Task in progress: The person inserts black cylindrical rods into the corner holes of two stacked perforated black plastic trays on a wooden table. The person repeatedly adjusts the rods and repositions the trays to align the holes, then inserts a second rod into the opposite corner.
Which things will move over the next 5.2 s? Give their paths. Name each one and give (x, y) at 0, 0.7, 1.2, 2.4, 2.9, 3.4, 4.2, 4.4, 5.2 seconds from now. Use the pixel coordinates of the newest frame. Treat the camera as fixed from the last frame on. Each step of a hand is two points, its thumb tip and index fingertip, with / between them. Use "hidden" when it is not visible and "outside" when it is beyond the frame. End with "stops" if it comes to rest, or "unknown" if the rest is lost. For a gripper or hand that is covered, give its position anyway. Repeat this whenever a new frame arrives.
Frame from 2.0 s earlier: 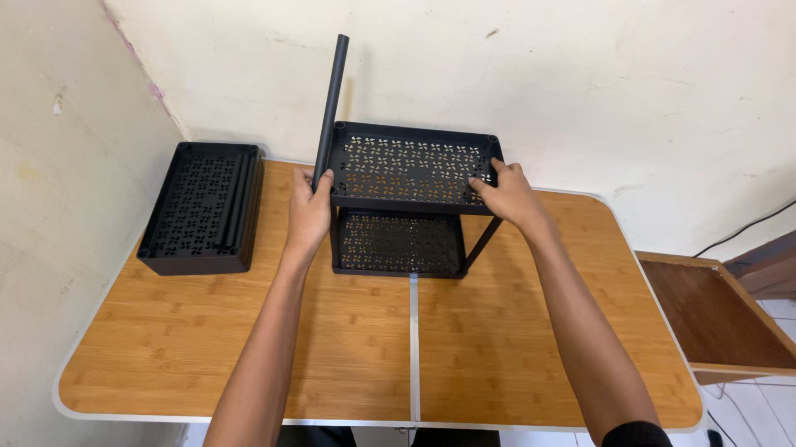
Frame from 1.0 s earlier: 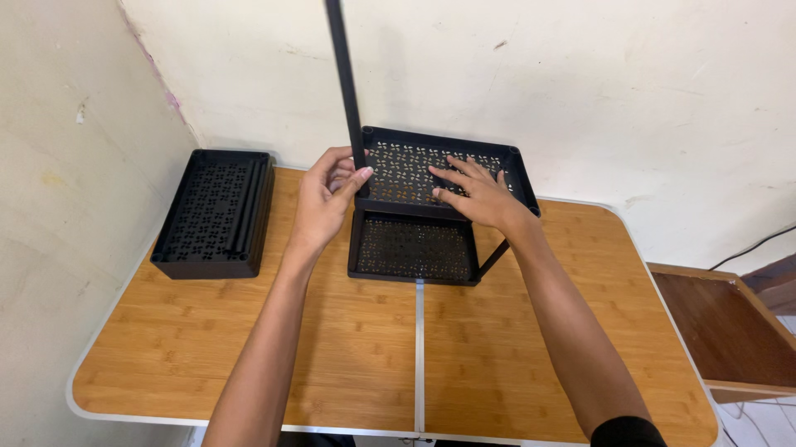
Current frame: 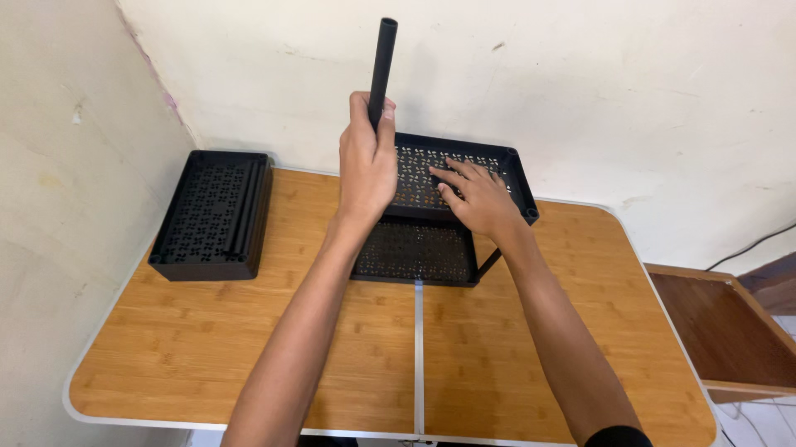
black cylindrical rod: (376, 112) (349, 118) (347, 115) (349, 108) (338, 119) (341, 111) (346, 123) (348, 123) (285, 123)
two-tier black perforated tray rack: (429, 209) (430, 210) (430, 209) (425, 205) (427, 206) (427, 207) (429, 210) (428, 210) (389, 210)
left hand: (385, 108)/(387, 115) (362, 84)/(364, 119) (369, 87)/(362, 131) (366, 93)/(365, 141) (354, 96)/(352, 135) (369, 100)/(354, 146) (368, 91)/(358, 140) (367, 87)/(362, 134) (301, 78)/(302, 137)
right hand: (440, 188)/(433, 170) (434, 186)/(433, 170) (432, 187)/(434, 172) (433, 182)/(434, 172) (429, 182)/(434, 171) (427, 187)/(432, 169) (418, 219)/(421, 180) (413, 229)/(414, 178) (389, 229)/(391, 177)

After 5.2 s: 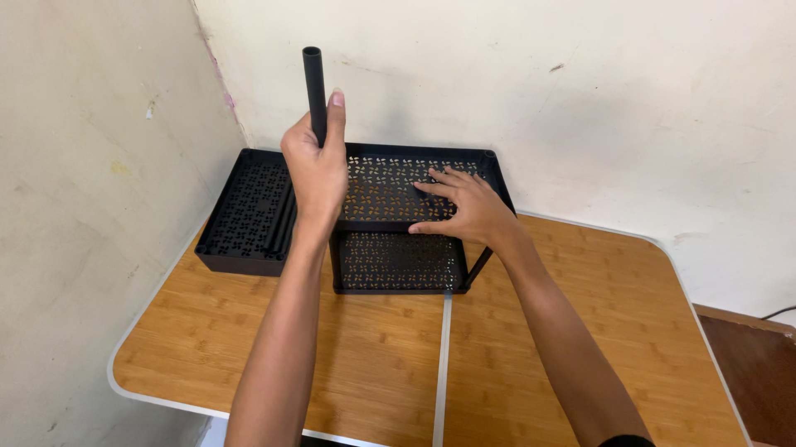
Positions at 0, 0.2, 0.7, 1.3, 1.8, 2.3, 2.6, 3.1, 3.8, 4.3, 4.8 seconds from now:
left hand: (338, 94)/(335, 148) (347, 100)/(335, 146) (338, 106)/(334, 156) (333, 138)/(345, 165) (334, 131)/(339, 156) (337, 105)/(327, 152) (321, 108)/(326, 134) (335, 123)/(325, 164) (298, 32)/(314, 110) (298, 39)/(321, 94) (320, 112)/(336, 140)
right hand: (412, 239)/(418, 188) (411, 237)/(417, 187) (413, 213)/(418, 185) (418, 205)/(421, 182) (419, 205)/(421, 181) (420, 205)/(423, 184) (427, 198)/(426, 184) (431, 196)/(433, 182) (439, 194)/(433, 184) stops

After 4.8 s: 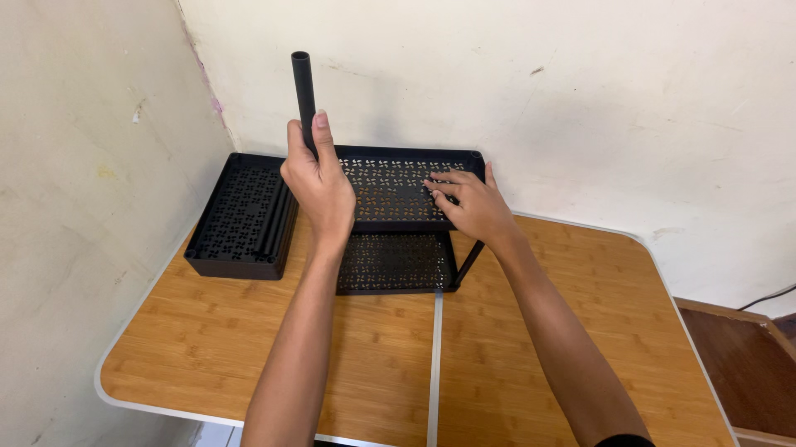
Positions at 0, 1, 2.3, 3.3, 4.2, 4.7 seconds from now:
left hand: (319, 119)/(334, 146) (309, 125)/(331, 165) (291, 42)/(312, 104) (326, 148)/(335, 191) (342, 159)/(317, 196) (327, 136)/(325, 150)

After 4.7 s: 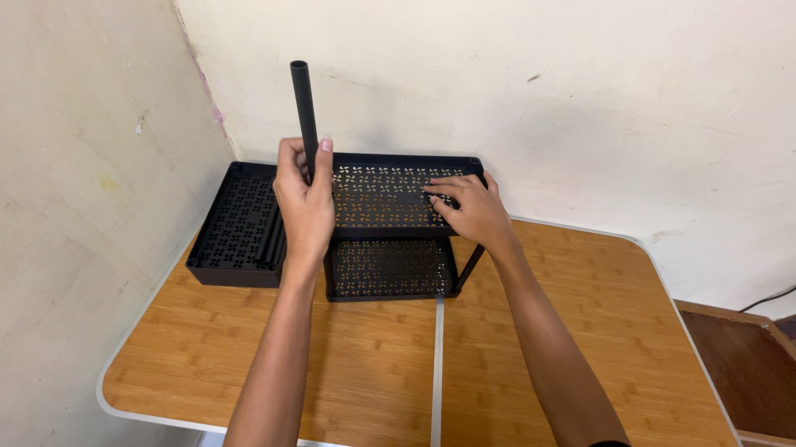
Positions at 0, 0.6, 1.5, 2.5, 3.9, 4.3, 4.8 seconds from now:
left hand: (326, 142)/(324, 156) (333, 101)/(325, 156) (309, 67)/(321, 93) (295, 91)/(322, 135) (286, 114)/(311, 159) (305, 128)/(329, 152) (294, 132)/(318, 172)

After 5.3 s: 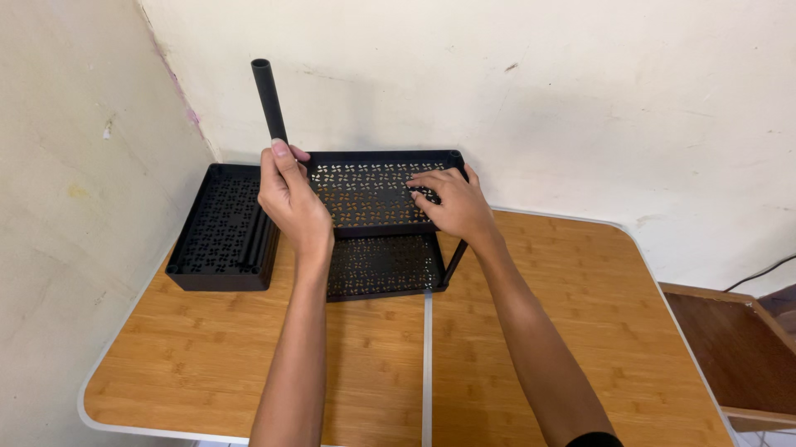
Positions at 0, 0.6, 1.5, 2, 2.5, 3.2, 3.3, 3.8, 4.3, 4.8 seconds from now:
left hand: (276, 143)/(308, 166) (275, 143)/(301, 186) (297, 152)/(314, 195) (303, 162)/(303, 200) (302, 164)/(302, 207) (280, 110)/(289, 137) (268, 79)/(285, 100) (254, 56)/(285, 102) (270, 92)/(299, 121) (250, 82)/(279, 136)

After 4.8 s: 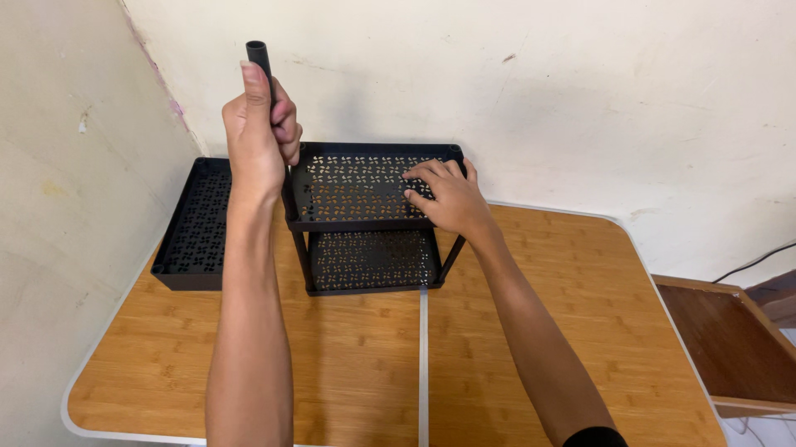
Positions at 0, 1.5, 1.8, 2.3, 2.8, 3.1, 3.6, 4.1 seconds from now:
left hand: (243, 69)/(273, 126) (271, 120)/(295, 148) (271, 120)/(296, 158) (247, 117)/(280, 163) (276, 138)/(300, 169) (271, 143)/(292, 180) (257, 141)/(283, 185) (254, 140)/(281, 183)

